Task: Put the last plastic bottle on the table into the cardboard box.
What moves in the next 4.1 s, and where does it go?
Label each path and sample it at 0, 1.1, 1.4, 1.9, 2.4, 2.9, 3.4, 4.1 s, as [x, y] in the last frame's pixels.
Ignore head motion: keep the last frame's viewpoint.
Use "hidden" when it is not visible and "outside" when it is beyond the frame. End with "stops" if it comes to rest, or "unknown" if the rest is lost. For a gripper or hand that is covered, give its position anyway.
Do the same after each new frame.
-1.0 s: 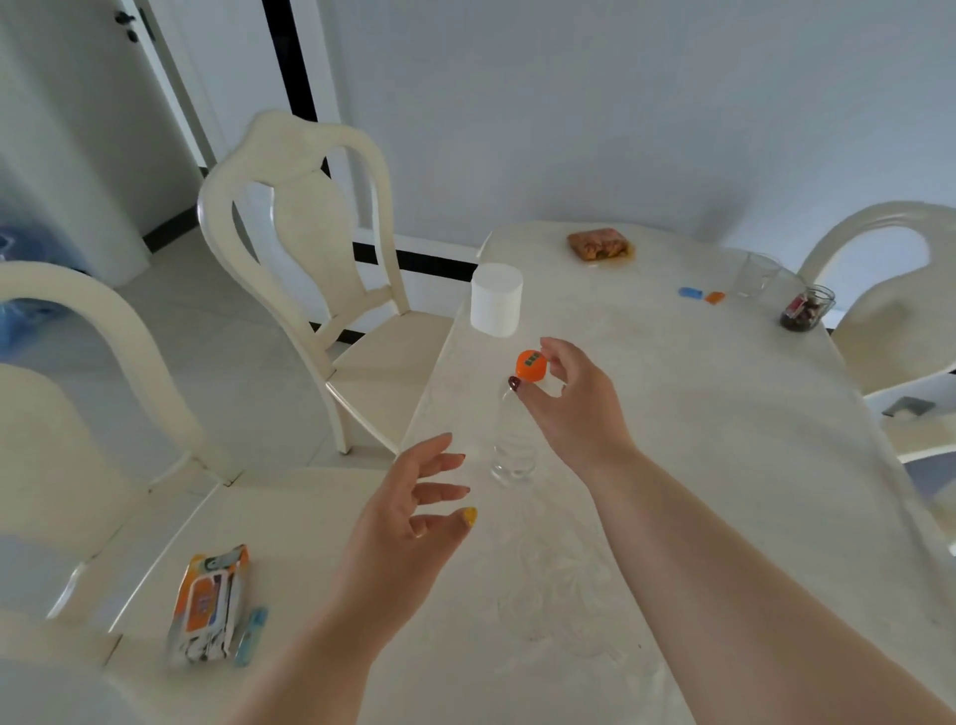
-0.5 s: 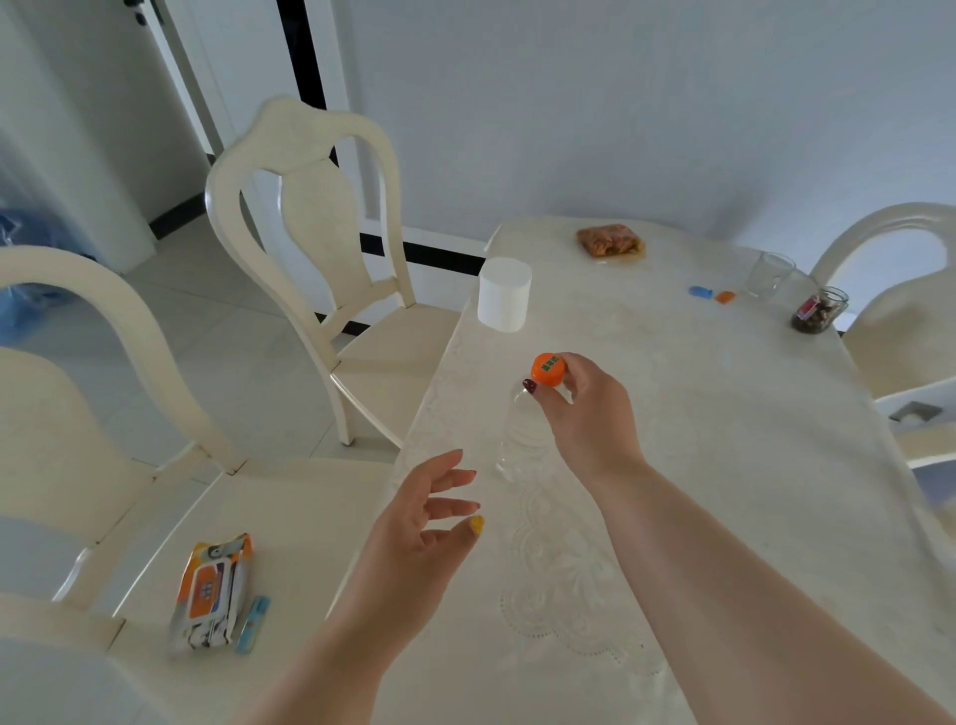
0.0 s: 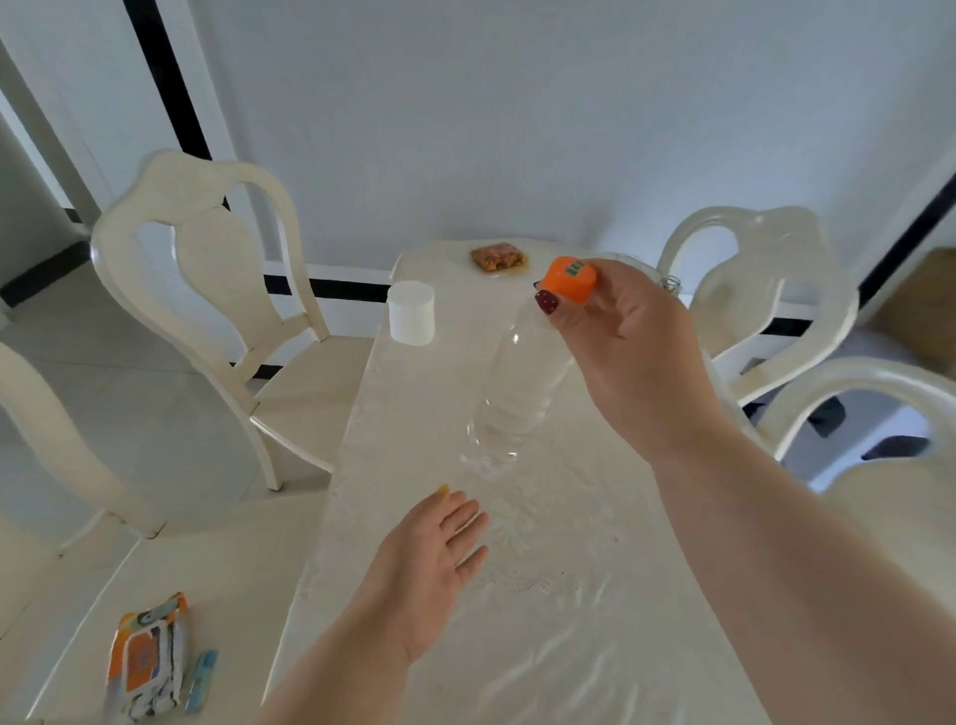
clear plastic bottle with orange cap: [521, 374] hidden hidden outside outside outside outside outside

